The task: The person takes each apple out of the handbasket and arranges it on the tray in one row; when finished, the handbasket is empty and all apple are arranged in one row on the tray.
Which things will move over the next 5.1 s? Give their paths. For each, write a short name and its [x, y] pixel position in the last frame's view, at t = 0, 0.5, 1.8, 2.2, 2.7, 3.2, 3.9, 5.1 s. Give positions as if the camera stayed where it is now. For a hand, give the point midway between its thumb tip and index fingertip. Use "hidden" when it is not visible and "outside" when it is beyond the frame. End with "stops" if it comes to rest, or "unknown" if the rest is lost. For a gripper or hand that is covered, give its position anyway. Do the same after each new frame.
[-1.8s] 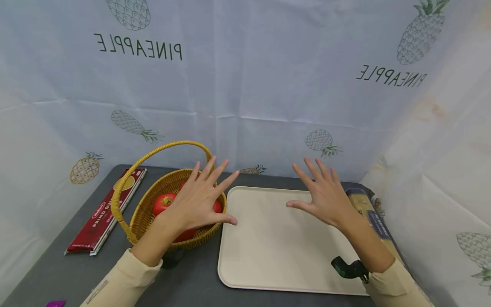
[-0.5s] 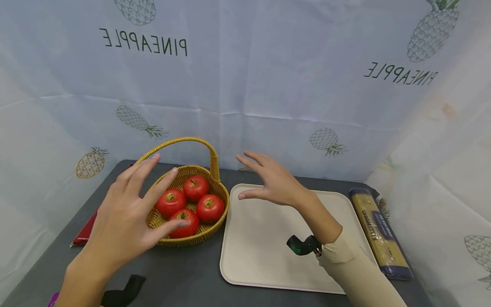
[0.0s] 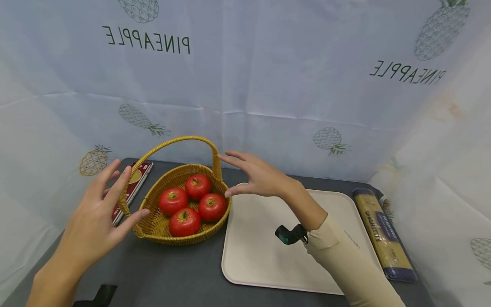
left hand: [134, 193] [126, 201] [123, 207] stops
right hand: [220, 177] [209, 186] [200, 198] [198, 202] [199, 205] [200, 207] [199, 209] [198, 212]

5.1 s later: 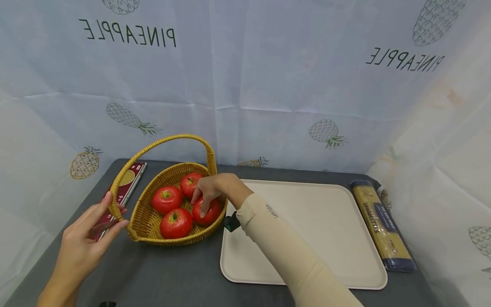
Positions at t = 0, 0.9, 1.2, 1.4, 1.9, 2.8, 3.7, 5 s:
red apple: [207, 211] [206, 211] [205, 211] [206, 207] [205, 197] [236, 182] [251, 189] [249, 196]
right hand: [193, 213] [193, 217] [193, 216] [192, 211] [192, 199] [226, 184] [243, 188] [240, 193]

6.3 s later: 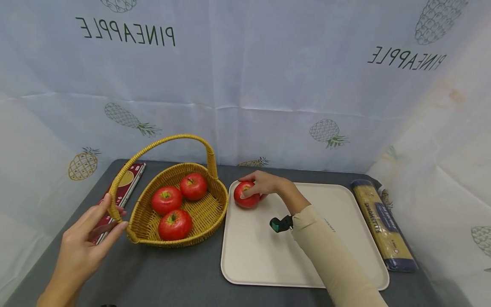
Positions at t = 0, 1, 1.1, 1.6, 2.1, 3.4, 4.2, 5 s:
right hand: [239, 190] [239, 182] [239, 182] [225, 187] [205, 199] [168, 217] [164, 222] [166, 228]

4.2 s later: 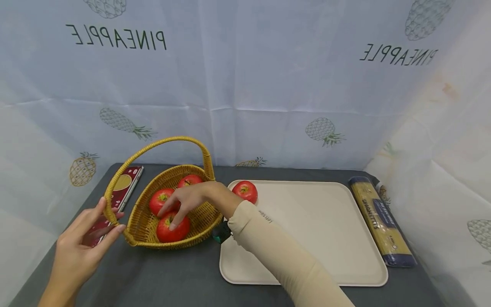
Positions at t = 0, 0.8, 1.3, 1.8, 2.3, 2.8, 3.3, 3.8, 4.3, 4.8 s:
red apple: [173, 228] [177, 227] [189, 223] [194, 222] [195, 221] [195, 219] [195, 213] [204, 208] [228, 202] [250, 196]
right hand: [161, 224] [164, 230] [171, 231] [178, 227] [180, 229] [180, 223] [180, 216] [190, 212] [215, 206] [239, 200]

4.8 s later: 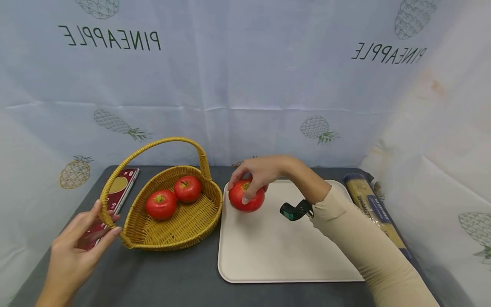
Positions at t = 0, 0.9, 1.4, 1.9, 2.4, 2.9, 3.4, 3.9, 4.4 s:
red apple: [246, 194] [277, 189] [275, 192] [272, 193] stops
right hand: [236, 199] [271, 189] [269, 191] [265, 191] [263, 191] [263, 190] [263, 189] [264, 186] [263, 178]

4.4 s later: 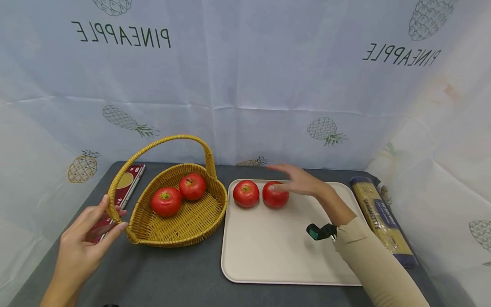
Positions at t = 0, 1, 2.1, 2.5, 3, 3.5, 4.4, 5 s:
red apple: [193, 186] [193, 186] [193, 186] [193, 186] [193, 186] [193, 186] [192, 191] [194, 203]
right hand: [269, 178] [235, 184] [196, 191] [193, 188] [182, 186] [179, 183] [179, 192] [181, 199]

